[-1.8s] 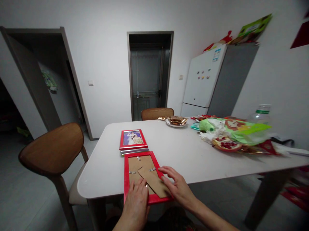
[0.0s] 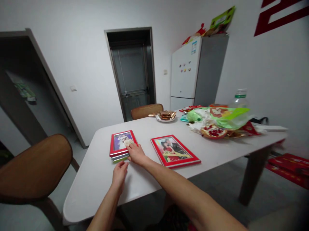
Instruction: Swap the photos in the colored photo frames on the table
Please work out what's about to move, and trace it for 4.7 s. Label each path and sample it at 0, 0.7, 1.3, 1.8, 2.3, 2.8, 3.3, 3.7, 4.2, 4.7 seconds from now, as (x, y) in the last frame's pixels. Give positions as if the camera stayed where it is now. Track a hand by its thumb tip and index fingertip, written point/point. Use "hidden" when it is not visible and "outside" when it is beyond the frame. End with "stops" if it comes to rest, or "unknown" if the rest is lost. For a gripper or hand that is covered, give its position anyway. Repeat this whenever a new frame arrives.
red photo frame: (123, 142) (135, 177) (138, 189) (138, 189) (135, 187) (134, 189) (134, 189) (135, 187) (137, 195) (138, 184)
brown backing board with stand: hidden (108, 198) (129, 195) (127, 197) (123, 193) (121, 197) (123, 196) (124, 194) (114, 193) (86, 205)
purple wedding photo with cream paper insert: (123, 141) hidden hidden hidden hidden hidden hidden hidden hidden (137, 184)
left hand: (127, 161)/(126, 160) (142, 208)/(143, 186) (152, 220)/(158, 204) outside/(131, 218) outside/(131, 207) outside/(130, 207) outside/(130, 203) outside/(130, 203) (118, 194)/(114, 181) (85, 202)/(83, 193)
right hand: (128, 156)/(126, 148) (146, 159)/(140, 155) (152, 180)/(148, 172) (147, 176)/(145, 175) (131, 199)/(129, 197) (121, 182)/(122, 182) (131, 169)/(130, 167) (134, 186)/(136, 179) (130, 186)/(128, 176) (151, 176)/(149, 166)

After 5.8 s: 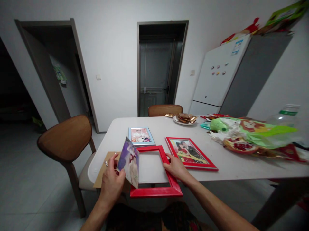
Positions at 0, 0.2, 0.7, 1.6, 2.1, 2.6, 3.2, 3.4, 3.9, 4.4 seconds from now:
brown backing board with stand: (108, 170) (108, 170) (108, 170) (108, 170) (108, 170) (108, 170) (110, 167) (112, 165) (145, 168) (146, 167)
purple wedding photo with cream paper insert: (129, 162) (126, 168) (128, 170) (157, 168) (153, 168) (150, 170) (152, 169) (152, 169) hidden hidden
left hand: (122, 169)/(120, 155) (114, 177)/(111, 166) (125, 191)/(126, 173) (141, 179)/(136, 164) (147, 201)/(151, 184) (147, 200)/(150, 184) (104, 187)/(107, 174) (112, 184)/(113, 172) (147, 191)/(148, 177) (150, 199)/(149, 184)
right hand: (165, 163)/(163, 153) (165, 165)/(163, 159) (143, 168)/(141, 156) (162, 160)/(157, 152) (158, 158)/(155, 157) (157, 161)/(159, 159) (114, 187)/(116, 172) (126, 181)/(122, 164) (167, 182)/(158, 172) (160, 177)/(155, 170)

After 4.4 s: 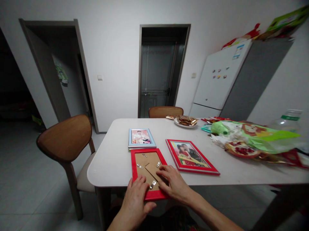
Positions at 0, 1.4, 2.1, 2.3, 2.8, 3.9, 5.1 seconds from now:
red photo frame: (150, 171) (150, 171) (149, 173) (149, 173) (149, 174) (188, 146) (191, 154)
purple wedding photo with cream paper insert: hidden hidden hidden hidden hidden (187, 144) (191, 153)
left hand: (151, 202)/(149, 187) (148, 200)/(146, 179) (146, 203)/(146, 184) (146, 203)/(145, 182) (144, 208)/(143, 182) (182, 154)/(178, 154) (140, 154)/(144, 152)
right hand: (161, 180)/(156, 172) (154, 194)/(151, 194) (139, 169)/(136, 170) (141, 163)/(138, 160) (146, 153)/(147, 154) (198, 144)/(194, 143) (146, 149)/(145, 148)

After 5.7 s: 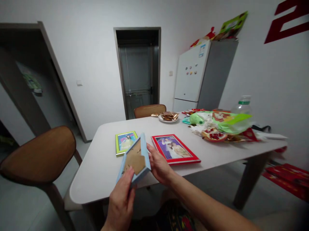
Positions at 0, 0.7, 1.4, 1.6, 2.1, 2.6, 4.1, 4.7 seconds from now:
light blue photo frame: (135, 161) (137, 182) (136, 181) (134, 180) (135, 180) (136, 180) (135, 185) (137, 178)
tan backing board with stand: (135, 161) (133, 181) (132, 181) (131, 179) (132, 180) (132, 180) (122, 174) (92, 187)
left hand: (133, 188)/(134, 171) (130, 217)/(134, 200) (129, 217)/(130, 192) (128, 216)/(132, 192) (129, 217)/(131, 191) (129, 215)/(130, 191) (124, 191)/(121, 177) (92, 193)/(88, 187)
right hand: (146, 145)/(140, 143) (151, 175)/(148, 166) (142, 171)/(139, 168) (127, 184)/(124, 183) (125, 179)/(124, 178) (131, 162)/(130, 161) (133, 178)/(128, 167) (150, 170)/(148, 160)

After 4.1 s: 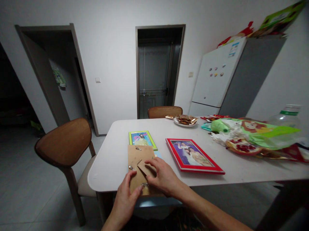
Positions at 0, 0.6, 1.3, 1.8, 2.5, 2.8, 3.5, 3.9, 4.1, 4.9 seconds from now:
light blue photo frame: (151, 183) (150, 177) (155, 172) (154, 175) (154, 177) (154, 177) (154, 177) (152, 176) (151, 174) (150, 174)
tan backing board with stand: (143, 169) (111, 177) stops
pink wedding photo with cream paper insert: hidden (150, 176) (146, 163) (122, 169) (136, 175) (130, 171) (139, 159) (157, 172) (154, 170) (149, 173)
left hand: (140, 186)/(137, 172) (109, 182)/(105, 176) (155, 183)/(159, 165) (118, 180)/(112, 174) (123, 188)/(122, 177) (133, 195)/(137, 174) (131, 167)/(131, 162) (143, 195)/(142, 178) (147, 201)/(145, 182) (146, 187)/(150, 189)
right hand: (149, 175)/(144, 164) (165, 172)/(162, 161) (159, 159)/(161, 145) (166, 168)/(165, 158) (155, 175)/(151, 167) (146, 171)/(142, 157) (149, 159)/(145, 157) (163, 164)/(157, 158) (161, 162)/(157, 155) (156, 172)/(156, 171)

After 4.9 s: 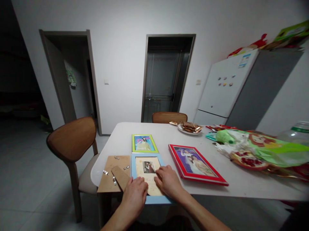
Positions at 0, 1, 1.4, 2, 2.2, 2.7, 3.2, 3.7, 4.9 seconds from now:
tan backing board with stand: (115, 173) (118, 171) (114, 170) (149, 177) (150, 177) (148, 176) (149, 177) (155, 176) (149, 177)
left hand: (146, 188)/(149, 191) (114, 187)/(117, 177) (106, 184)/(110, 174) (147, 193)/(148, 192) (147, 196)/(146, 194) (148, 208)/(146, 193) (148, 207)/(146, 195) (145, 203)/(146, 187) (149, 207)/(146, 190)
right hand: (156, 175)/(157, 175) (129, 175)/(129, 165) (120, 180)/(119, 165) (161, 188)/(157, 179) (159, 188)/(155, 180) (152, 187)/(150, 189) (156, 197)/(150, 196) (155, 202)/(150, 187) (158, 175)/(160, 177)

